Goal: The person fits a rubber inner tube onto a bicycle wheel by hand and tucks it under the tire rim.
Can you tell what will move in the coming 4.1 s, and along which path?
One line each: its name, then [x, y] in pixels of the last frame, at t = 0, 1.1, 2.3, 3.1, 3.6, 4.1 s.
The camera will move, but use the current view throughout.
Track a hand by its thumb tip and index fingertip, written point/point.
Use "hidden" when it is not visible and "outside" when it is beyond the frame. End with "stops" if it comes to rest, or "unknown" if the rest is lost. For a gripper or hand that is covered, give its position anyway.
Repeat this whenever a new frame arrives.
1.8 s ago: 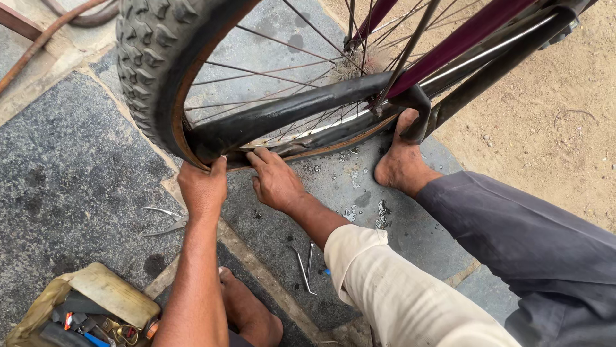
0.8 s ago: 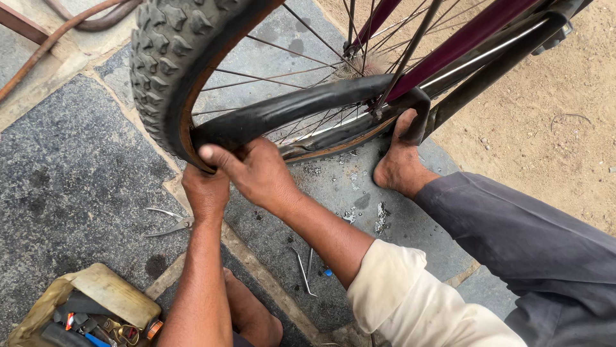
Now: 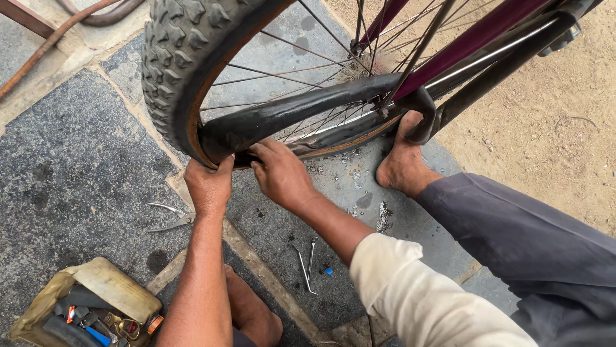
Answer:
bicycle wheel with knobby tire: [298, 63] [305, 60] [331, 42] [330, 50] [322, 64] [324, 61]
black rubber inner tube: [322, 98] [330, 98] [324, 80] [333, 80] [323, 78] [325, 78]
left hand: [230, 155]/[221, 154] [232, 161]/[222, 155] [169, 94]/[197, 103] [181, 102]/[199, 102] [176, 108]/[198, 98] [178, 108]/[193, 99]
right hand: [254, 165]/[252, 145] [251, 182]/[242, 143] [215, 182]/[213, 147] [237, 142]/[232, 139] [231, 140]/[236, 135] [227, 167]/[226, 140]

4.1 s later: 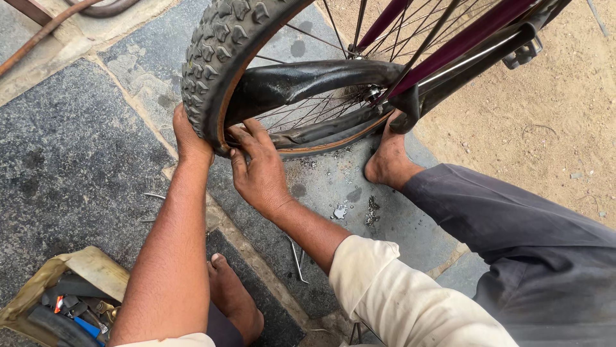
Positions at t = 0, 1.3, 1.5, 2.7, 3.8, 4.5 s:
bicycle wheel with knobby tire: [322, 63] [338, 52] stops
small metal valve nut: hidden hidden hidden [260, 193] [234, 130] [231, 131]
left hand: [187, 98]/[201, 91] [171, 177]/[197, 172] [170, 207]/[170, 206] [257, 191]/[258, 192] [178, 69]/[211, 87] [177, 69]/[210, 89]
right hand: [236, 152]/[235, 127] [286, 227]/[276, 206] [289, 237]/[282, 223] [262, 196]/[257, 186] [236, 125]/[233, 125] [235, 125]/[233, 127]

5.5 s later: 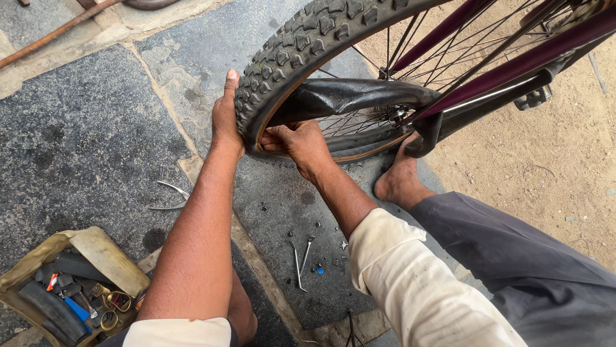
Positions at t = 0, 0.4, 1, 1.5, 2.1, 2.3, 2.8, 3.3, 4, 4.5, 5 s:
bicycle wheel with knobby tire: [375, 75] [373, 76] [381, 68] [382, 65] [387, 61] [383, 63] [383, 64] [381, 65] [386, 62] [422, 62] [402, 60]
black rubber inner tube: [366, 93] [366, 93] [366, 93] [366, 93] [366, 93] [366, 93] [366, 93] [366, 93] [365, 98] [425, 61] [390, 57]
left hand: [229, 68]/[251, 90] [229, 70]/[252, 89] [228, 72]/[254, 92] [228, 74]/[254, 94] [228, 74]/[253, 92] [228, 73]/[254, 91] [227, 72]/[253, 92] [227, 73]/[254, 93] [226, 71]/[250, 93] outside/[287, 56] [276, 132]/[206, 90]
right hand: [269, 126]/[265, 127] [268, 122]/[262, 131] [276, 144]/[270, 139] [288, 152]/[279, 133] [275, 133]/[272, 132] [282, 161]/[278, 158] [286, 154]/[278, 145] [281, 151]/[274, 147] [269, 122]/[261, 138] [317, 70]/[304, 103] [312, 191]/[312, 182]

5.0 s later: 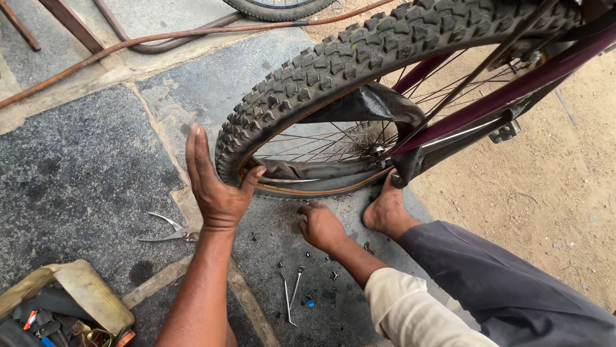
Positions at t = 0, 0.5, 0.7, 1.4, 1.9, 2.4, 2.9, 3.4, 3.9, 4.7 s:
bicycle wheel with knobby tire: [371, 104] [368, 103] [365, 99] [370, 94] [367, 103] [367, 103] [357, 104] [373, 102] [367, 102] [367, 108]
black rubber inner tube: [371, 102] [371, 102] [371, 102] [368, 111] [373, 107] [483, 85] [459, 97] [379, 113] [375, 117] [385, 121]
left hand: [259, 168]/[195, 131] [252, 142]/[222, 134] [252, 141]/[219, 135] [248, 145]/[218, 136] [258, 147]/[198, 120] [348, 211]/[351, 173] [295, 202]/[287, 195] [239, 198]/[245, 181] [232, 186]/[243, 167] [233, 184]/[239, 169]
right hand: [300, 221]/[300, 212] [297, 227]/[299, 197] [297, 202]/[303, 200] [306, 179]/[306, 191] [366, 184]/[403, 180] [441, 175]/[406, 164] [584, 79]/[580, 79] [278, 221]/[276, 202] [262, 221]/[270, 193] [264, 213]/[262, 186]

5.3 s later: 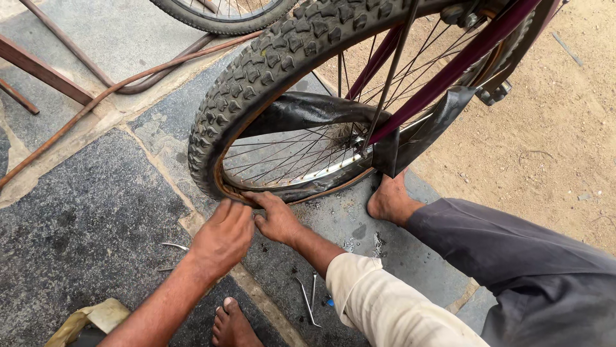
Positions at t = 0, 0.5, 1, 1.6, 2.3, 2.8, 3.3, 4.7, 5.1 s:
bicycle wheel with knobby tire: [342, 101] [344, 97] [358, 102] [349, 104] [346, 101] [352, 101] [361, 103] [347, 102] [347, 96]
black rubber inner tube: [356, 113] [364, 113] [428, 104] [416, 107] [412, 110] [413, 109] [425, 137] [469, 94] [477, 94]
left hand: [240, 225]/[237, 212] [245, 192]/[230, 183] [257, 150]/[224, 122] [231, 166]/[214, 151] [232, 168]/[223, 153] [249, 183]/[235, 174] [269, 125]/[238, 110] [256, 133]/[216, 118] [256, 138]/[208, 107]
right hand: [259, 218]/[249, 192] [298, 207]/[292, 190] [290, 205]/[293, 179] [298, 218]/[289, 201] [249, 201]/[257, 186] [315, 204]/[311, 185] [356, 194]/[361, 187] [433, 128]/[445, 126] [290, 215]/[285, 192]

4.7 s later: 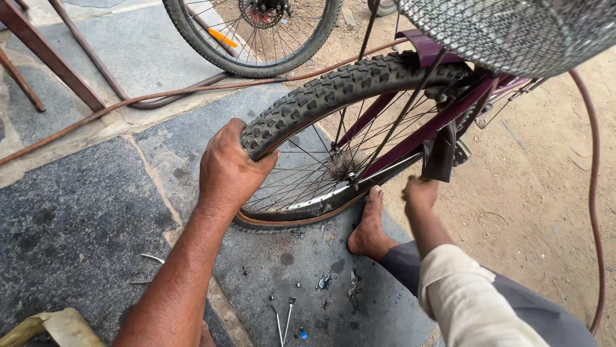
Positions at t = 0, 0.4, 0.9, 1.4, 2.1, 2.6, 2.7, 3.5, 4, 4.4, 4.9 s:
bicycle wheel with knobby tire: [346, 143] [342, 139] [338, 139] [338, 138] [351, 145] [339, 139] [342, 140] [349, 138] [336, 136] [351, 141] [363, 142]
black rubber inner tube: [439, 154] [445, 154] [444, 153] [446, 155] [442, 163] [435, 164] [439, 165] [384, 202] [378, 206] [347, 215] [345, 214]
left hand: [277, 152]/[248, 136] [278, 156]/[244, 126] [241, 176]/[236, 166] [229, 177]/[226, 185] [263, 170]/[231, 156] [258, 188]/[217, 155] [254, 195]/[220, 174] [282, 158]/[255, 130] [251, 176]/[218, 158] [305, 130]/[272, 125] [323, 145]/[308, 90]
right hand: [410, 178]/[420, 177] [277, 239]/[275, 217] [256, 232]/[256, 218] [280, 229]/[279, 222] [246, 223]/[248, 201] [257, 227]/[259, 204] [289, 227]/[286, 206] [246, 228]/[242, 215] [308, 236]/[312, 203] [264, 240]/[264, 227] [251, 211]/[244, 205]

